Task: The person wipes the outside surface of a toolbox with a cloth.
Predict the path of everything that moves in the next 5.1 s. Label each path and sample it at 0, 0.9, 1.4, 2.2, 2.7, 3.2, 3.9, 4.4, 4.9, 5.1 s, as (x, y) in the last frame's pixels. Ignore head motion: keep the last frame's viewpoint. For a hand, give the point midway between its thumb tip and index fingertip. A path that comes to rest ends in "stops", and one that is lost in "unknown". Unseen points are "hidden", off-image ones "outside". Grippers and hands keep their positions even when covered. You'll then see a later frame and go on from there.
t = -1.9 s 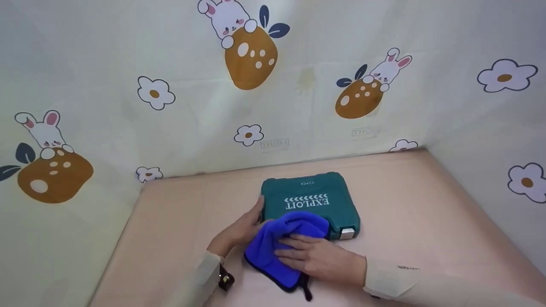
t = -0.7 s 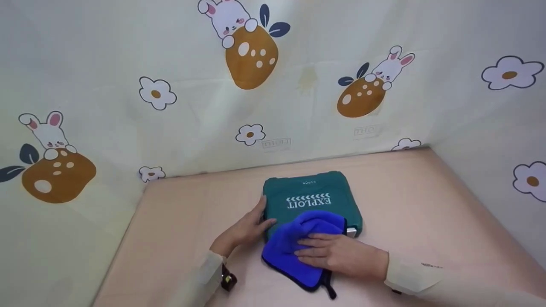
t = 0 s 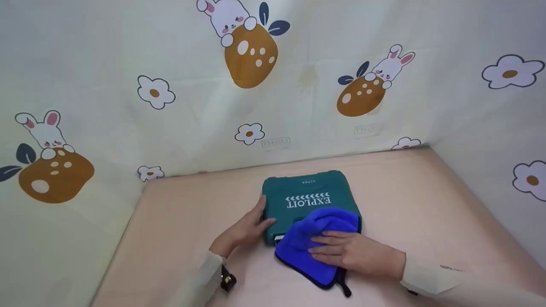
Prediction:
blue cloth with black trim: (319, 246) (340, 244) (358, 243) (385, 220) (384, 195) (394, 188) (365, 170) (319, 173) stops
right hand: (318, 262) (343, 262) (359, 260) (381, 232) (389, 197) (401, 178) (375, 171) (322, 169) (306, 178) (308, 181)

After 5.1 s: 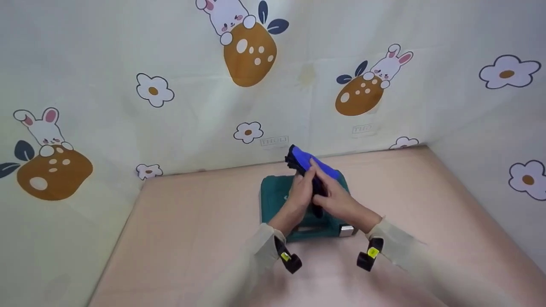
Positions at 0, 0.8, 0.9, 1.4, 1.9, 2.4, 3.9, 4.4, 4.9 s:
blue cloth with black trim: (314, 172) (277, 168) (268, 168) (240, 173) (237, 173) (245, 173) (255, 177) stops
left hand: (309, 167) (260, 164) (251, 164) (226, 169) (224, 171) (231, 171) (251, 185) (252, 187) (254, 190)
right hand: (306, 179) (331, 212) (333, 215) stops

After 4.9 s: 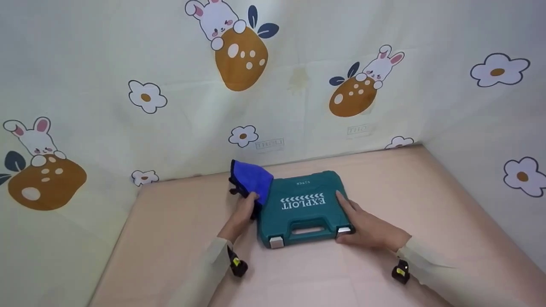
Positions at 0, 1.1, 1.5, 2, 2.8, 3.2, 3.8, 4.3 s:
blue cloth with black trim: (251, 184) (246, 197) (245, 204) (245, 214) (246, 221) (239, 205) (286, 196) (312, 208)
left hand: (250, 194) (252, 211) (251, 220) (247, 231) (247, 240) (235, 217) (269, 202) (294, 216)

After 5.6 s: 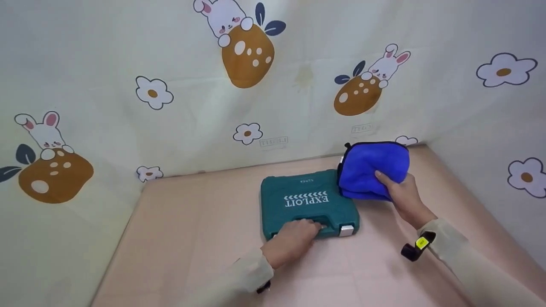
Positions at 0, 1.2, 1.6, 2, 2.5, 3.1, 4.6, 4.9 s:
blue cloth with black trim: (373, 171) (387, 170) (388, 169) (385, 171) (383, 175) (377, 177) (361, 168) (342, 162)
teal plastic toolbox: (309, 206) (304, 213) (303, 214) (296, 198) (297, 196) (301, 209) stops
left hand: (316, 237) (306, 226) (301, 202) (296, 174) (296, 167) (296, 181) (265, 224) (264, 224)
right hand: (378, 170) (388, 174) (389, 174) (386, 174) (384, 179) (378, 181) (360, 174) (343, 170)

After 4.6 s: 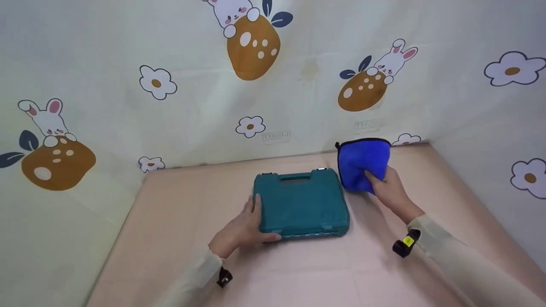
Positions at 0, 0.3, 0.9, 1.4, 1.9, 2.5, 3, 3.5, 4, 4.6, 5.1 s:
blue cloth with black trim: (363, 165) (345, 157) (330, 179) (328, 178) (319, 174) (305, 173) (286, 174) (274, 177) (273, 181) (273, 186) (275, 191)
right hand: (362, 171) (346, 166) (325, 186) (320, 184) (310, 178) (295, 179) (274, 182) (262, 186) (261, 192) (263, 200) (265, 208)

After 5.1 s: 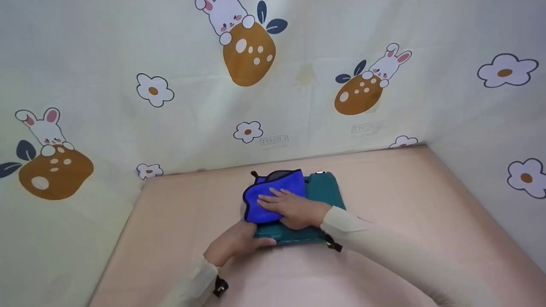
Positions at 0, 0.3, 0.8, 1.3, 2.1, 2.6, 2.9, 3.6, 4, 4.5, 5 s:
blue cloth with black trim: (274, 196) (276, 200) (280, 209) (286, 217) (299, 214) (312, 201) (321, 189) (327, 177) (328, 177) (333, 184) (338, 196)
right hand: (264, 213) (267, 217) (274, 227) (283, 234) (299, 229) (308, 216) (314, 203) (319, 183) (319, 183) (325, 192) (330, 208)

